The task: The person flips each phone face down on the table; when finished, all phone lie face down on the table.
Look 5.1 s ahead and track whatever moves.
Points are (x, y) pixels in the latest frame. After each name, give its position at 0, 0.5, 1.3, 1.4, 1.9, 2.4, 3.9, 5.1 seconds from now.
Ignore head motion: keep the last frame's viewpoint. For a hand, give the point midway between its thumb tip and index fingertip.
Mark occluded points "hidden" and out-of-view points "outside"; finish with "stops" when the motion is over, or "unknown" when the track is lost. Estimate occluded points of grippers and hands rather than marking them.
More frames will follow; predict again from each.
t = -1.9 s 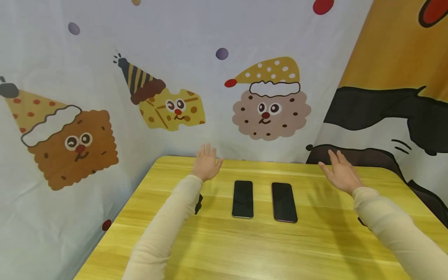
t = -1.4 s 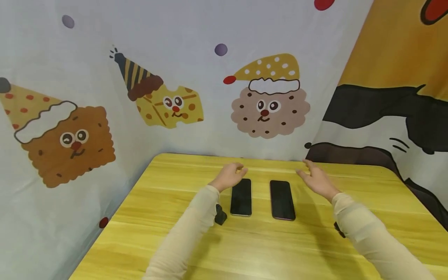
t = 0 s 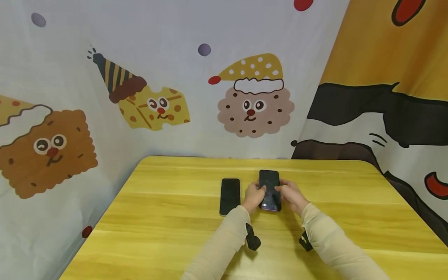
pink smartphone: (270, 191) (270, 177) (265, 178) (265, 178) (266, 178) (265, 176) (267, 182) (266, 181)
left hand: (265, 186) (262, 166) (254, 168) stops
right hand: (279, 184) (282, 173) (281, 178) (281, 178) (281, 178) (282, 176) (281, 177) (280, 183)

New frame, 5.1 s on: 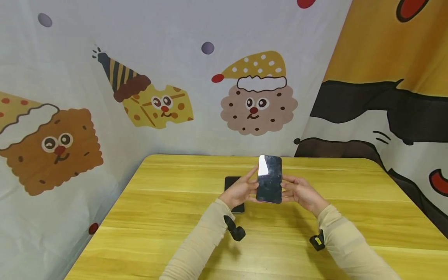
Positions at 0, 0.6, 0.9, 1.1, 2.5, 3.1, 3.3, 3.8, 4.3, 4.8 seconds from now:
pink smartphone: (270, 179) (273, 181) (278, 189) (277, 192) (273, 182) (274, 182) (275, 183) (273, 184) (278, 190) (280, 191)
left hand: (260, 175) (267, 182) (270, 192) (269, 193) (268, 176) (269, 171) (270, 174) (272, 178) (279, 185) (281, 187)
right hand: (283, 181) (282, 186) (285, 193) (284, 195) (278, 178) (278, 179) (278, 180) (279, 182) (282, 186) (283, 187)

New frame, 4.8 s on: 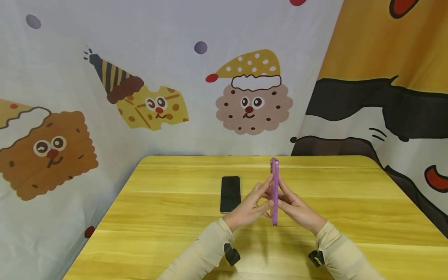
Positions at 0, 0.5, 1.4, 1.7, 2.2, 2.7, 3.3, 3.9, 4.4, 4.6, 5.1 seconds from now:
pink smartphone: (274, 191) (274, 188) (269, 188) (268, 185) (272, 194) (271, 193) (269, 192) (268, 191) (270, 187) (271, 183) (271, 183)
left hand: (276, 187) (274, 183) (267, 177) (267, 179) (275, 190) (272, 184) (264, 185) (259, 183) stops
right hand: (278, 187) (278, 185) (271, 184) (273, 181) (276, 191) (276, 187) (277, 188) (282, 187) (288, 188) stops

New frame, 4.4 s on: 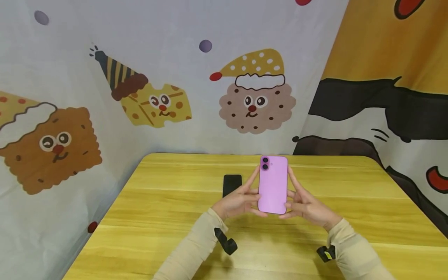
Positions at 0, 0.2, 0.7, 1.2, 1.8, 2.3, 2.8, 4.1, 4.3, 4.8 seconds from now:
left hand: (262, 182) (261, 180) (261, 180) (263, 179) (266, 179) (268, 185) (261, 178) (275, 182) (274, 185) (278, 191)
right hand: (291, 187) (291, 183) (292, 184) (293, 182) (292, 184) (290, 188) (286, 184) (280, 177) (279, 180) (282, 184)

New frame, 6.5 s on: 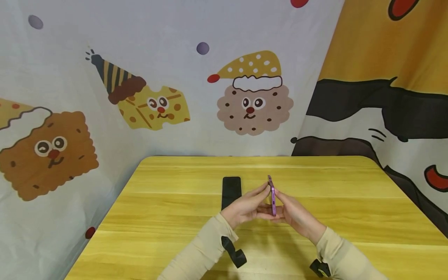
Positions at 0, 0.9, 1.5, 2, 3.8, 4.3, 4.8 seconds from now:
pink smartphone: (272, 195) (275, 191) (276, 193) (276, 196) (276, 205) stops
left hand: (272, 185) (279, 197) (280, 198) (271, 199) (266, 193) (227, 190) (230, 187)
right hand: (272, 192) (284, 192) stops

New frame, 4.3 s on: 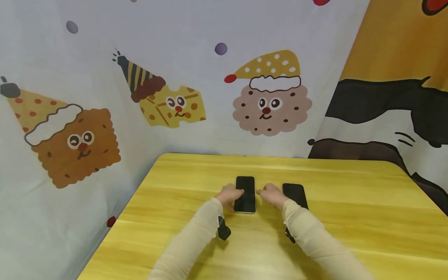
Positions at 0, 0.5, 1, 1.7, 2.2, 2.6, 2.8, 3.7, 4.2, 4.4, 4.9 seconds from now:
silver-edged smartphone: (245, 194) (249, 192) (256, 187) (264, 179) (267, 180) (268, 176) (268, 176) (271, 186) stops
left hand: (240, 190) (244, 187) (252, 183) (255, 174) (257, 174) (257, 172) (257, 172) (260, 174) (260, 177) stops
right hand: (261, 192) (257, 191) (267, 182) (277, 177) (282, 179) (283, 179) (284, 179) (286, 178) (283, 181) stops

